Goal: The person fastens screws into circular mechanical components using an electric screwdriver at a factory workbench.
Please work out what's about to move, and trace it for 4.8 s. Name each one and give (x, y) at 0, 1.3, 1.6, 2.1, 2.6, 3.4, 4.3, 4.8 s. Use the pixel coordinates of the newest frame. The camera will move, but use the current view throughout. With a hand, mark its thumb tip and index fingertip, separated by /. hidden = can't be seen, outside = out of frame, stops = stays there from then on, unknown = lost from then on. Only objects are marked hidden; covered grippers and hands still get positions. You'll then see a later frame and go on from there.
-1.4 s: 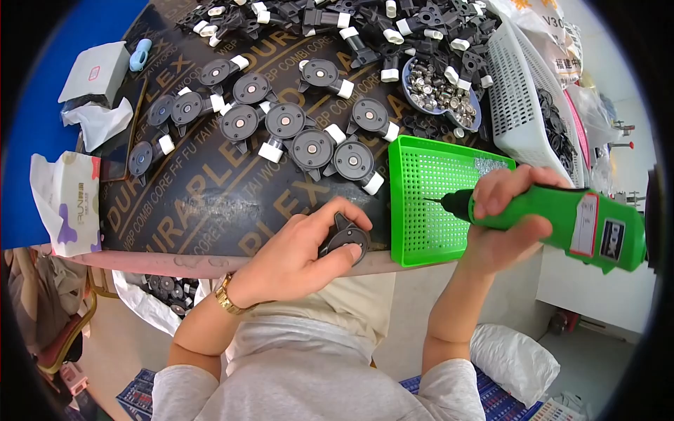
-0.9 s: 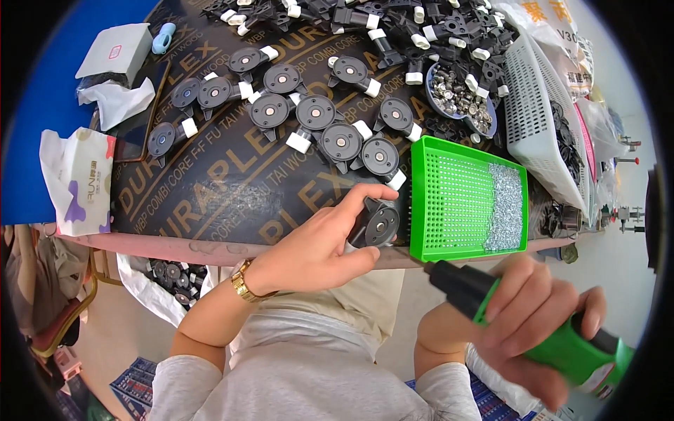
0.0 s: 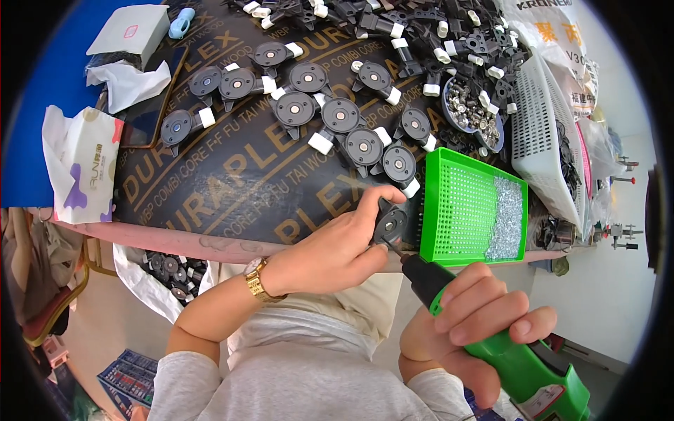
green electric screwdriver: (495, 342) (571, 283) (568, 242) (565, 224) (572, 244) (529, 318) (553, 312) (559, 223)
round black component with white tip: (177, 126) (177, 126) (202, 125) (199, 133) (309, 208) (370, 236) (377, 240) (377, 239)
left hand: (378, 251)/(395, 199) (164, 132)/(152, 158) (198, 125)/(181, 139) (192, 135)/(177, 142) (305, 232)/(299, 200) (371, 246)/(380, 227) (374, 250)/(386, 226) (373, 254)/(383, 213)
right hand: outside/(520, 330) (578, 325)/(593, 245) (576, 278)/(576, 199) (564, 247)/(557, 178) (579, 274)/(577, 189) (487, 395)/(530, 290) (548, 390)/(589, 291) (566, 246)/(559, 179)

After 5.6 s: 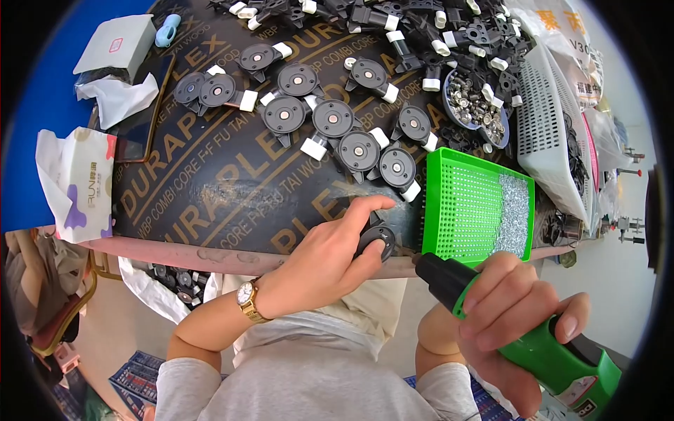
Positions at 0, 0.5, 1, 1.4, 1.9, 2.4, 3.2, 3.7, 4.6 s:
green electric screwdriver: (521, 335) (514, 334) (523, 310) (522, 322) (569, 235) (568, 225) (529, 337) (511, 341) (508, 376)
round black component with white tip: (376, 241) (381, 241) (379, 247) (380, 247) (380, 255) (376, 253) (383, 235) (383, 232) (370, 257)
left hand: (378, 247)/(390, 201) (379, 248)/(391, 199) (376, 252)/(392, 207) (376, 253)/(391, 212) (376, 255)/(392, 241) (375, 253)/(388, 237) (380, 264)/(394, 208) (385, 263)/(399, 205) (357, 280)/(381, 235)
right hand: outside/(587, 331) outside/(567, 322) (501, 406)/(546, 291) (505, 410)/(556, 286) (579, 278)/(580, 186) (575, 257)/(569, 173) outside/(597, 324) outside/(562, 333) outside/(566, 372)

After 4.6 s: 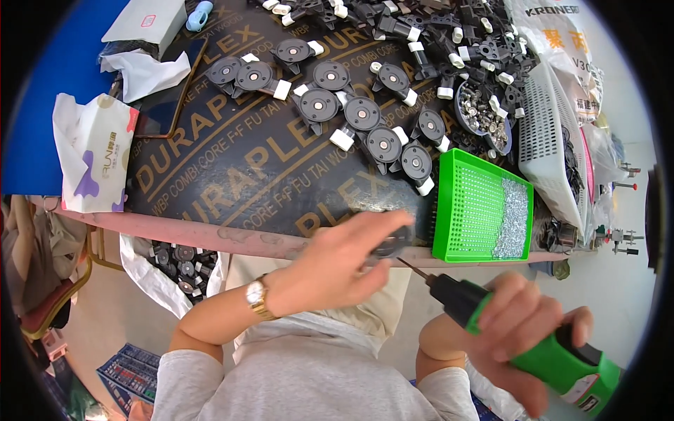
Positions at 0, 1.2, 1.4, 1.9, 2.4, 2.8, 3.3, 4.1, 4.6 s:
green electric screwdriver: (527, 339) (566, 198) (569, 201) (565, 190) (571, 191) (570, 182) (571, 191) (551, 129) (583, 180)
round black component with white tip: (416, 161) (416, 161) (422, 169) (415, 189) stops
left hand: (376, 265)/(401, 222) (372, 203)/(393, 177) (391, 185)/(417, 163) (390, 204)/(406, 185) (393, 205)/(406, 190) (393, 210)/(408, 191) (395, 209)/(412, 190) (396, 215)/(407, 196) (397, 215)/(408, 196)
right hand: outside/(579, 327) (553, 179)/(555, 157) (559, 188)/(561, 159) (583, 215)/(550, 116) (572, 200)/(557, 148) (566, 185)/(551, 146) (592, 233)/(558, 118) (486, 96)/(500, 93) (598, 189)/(574, 138)

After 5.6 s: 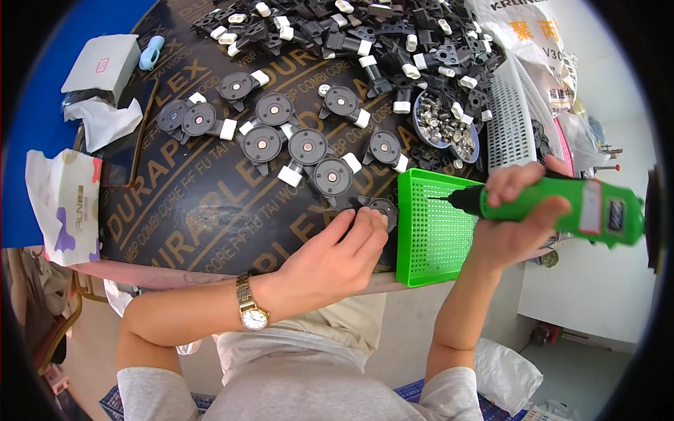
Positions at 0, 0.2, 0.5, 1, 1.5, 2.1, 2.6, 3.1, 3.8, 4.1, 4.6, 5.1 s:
green electric screwdriver: (548, 203) (529, 213) (520, 215) (520, 207) (516, 210) (498, 171) (519, 191) (548, 179) (538, 179) (538, 180) (546, 211) (515, 259)
right hand: (566, 212)/(545, 152) (574, 263)/(540, 148) (549, 279)/(514, 151) (557, 258)/(516, 146) (546, 274)/(508, 149) (421, 170)/(443, 124) (513, 225)/(474, 125) (584, 211)/(530, 119) (548, 191)/(516, 136) (545, 195)/(515, 138) (573, 246)/(547, 157) (534, 342)/(517, 196)

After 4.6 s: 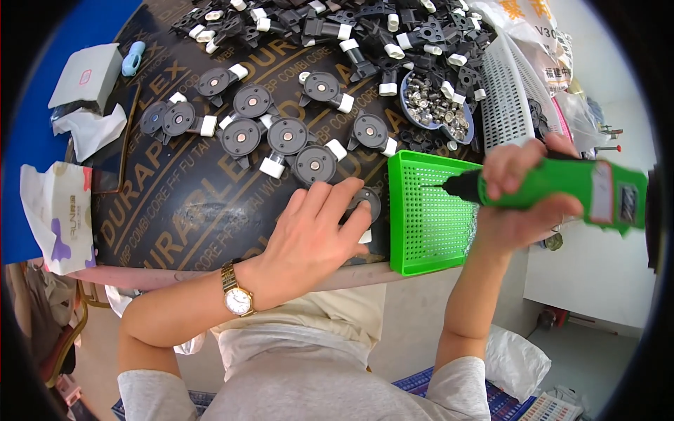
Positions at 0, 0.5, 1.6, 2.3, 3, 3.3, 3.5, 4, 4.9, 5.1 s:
green electric screwdriver: (548, 189) (514, 245) (514, 249) (513, 271) (514, 261) (502, 244) (497, 241) (488, 207) (550, 172) (539, 158)
round black component with white tip: (364, 205) (365, 203) (366, 204) (362, 205) (364, 208) (365, 206) (365, 207) (368, 209) (269, 330) (180, 315)
left hand: (352, 250)/(362, 212) (350, 248)/(365, 210) (353, 248)/(367, 207) (357, 243)/(352, 233) (354, 241)/(362, 209) (349, 233)/(361, 188) (351, 233)/(362, 190) (359, 233)/(363, 190) (258, 352)/(252, 305) (178, 320)/(175, 314)
right hand: (579, 229)/(544, 130) (537, 339)/(512, 172) (542, 346)/(537, 189) (546, 374)/(562, 236) (544, 364)/(549, 201) (533, 347)/(521, 174) (522, 344)/(498, 161) (440, 204)/(458, 137) (573, 178)/(543, 122) (552, 160)/(524, 111)

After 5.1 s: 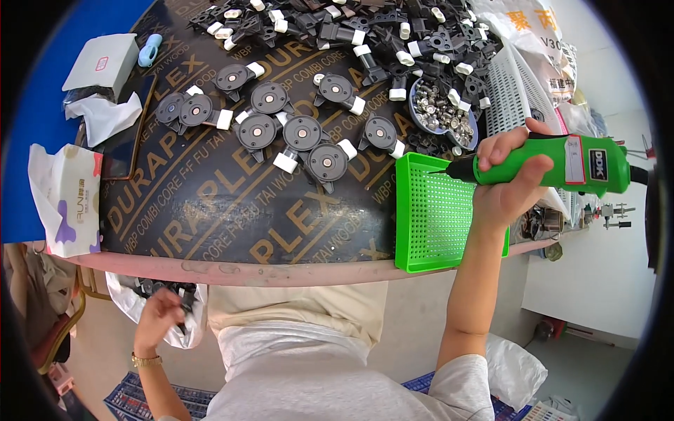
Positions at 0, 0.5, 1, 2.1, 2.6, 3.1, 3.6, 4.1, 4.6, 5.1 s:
green electric screwdriver: (540, 164) (534, 157) (553, 180) (482, 105) (470, 69) (536, 155) (534, 158) (538, 161) (493, 157) (464, 136)
round black component with white tip: (327, 162) (327, 162) (328, 160) (345, 175) (347, 173) (342, 174) (343, 178) (356, 191) (360, 196) (362, 197)
left hand: (179, 313)/(177, 307) (164, 301)/(152, 284) (318, 206)/(332, 170) (325, 209)/(330, 195) (326, 211)/(335, 189) (334, 211)/(343, 172) (333, 214)/(342, 178) (326, 220)/(350, 193) (327, 225)/(353, 197) (336, 227)/(359, 195)
right hand: (552, 166)/(528, 121) (537, 154)/(516, 120) (588, 200)/(553, 118) (392, 103)/(410, 69) (374, 79)/(395, 45) (533, 148)/(518, 113) (535, 153)/(516, 121) (544, 156)/(522, 117) (550, 238)/(479, 84) (378, 136)/(414, 86)

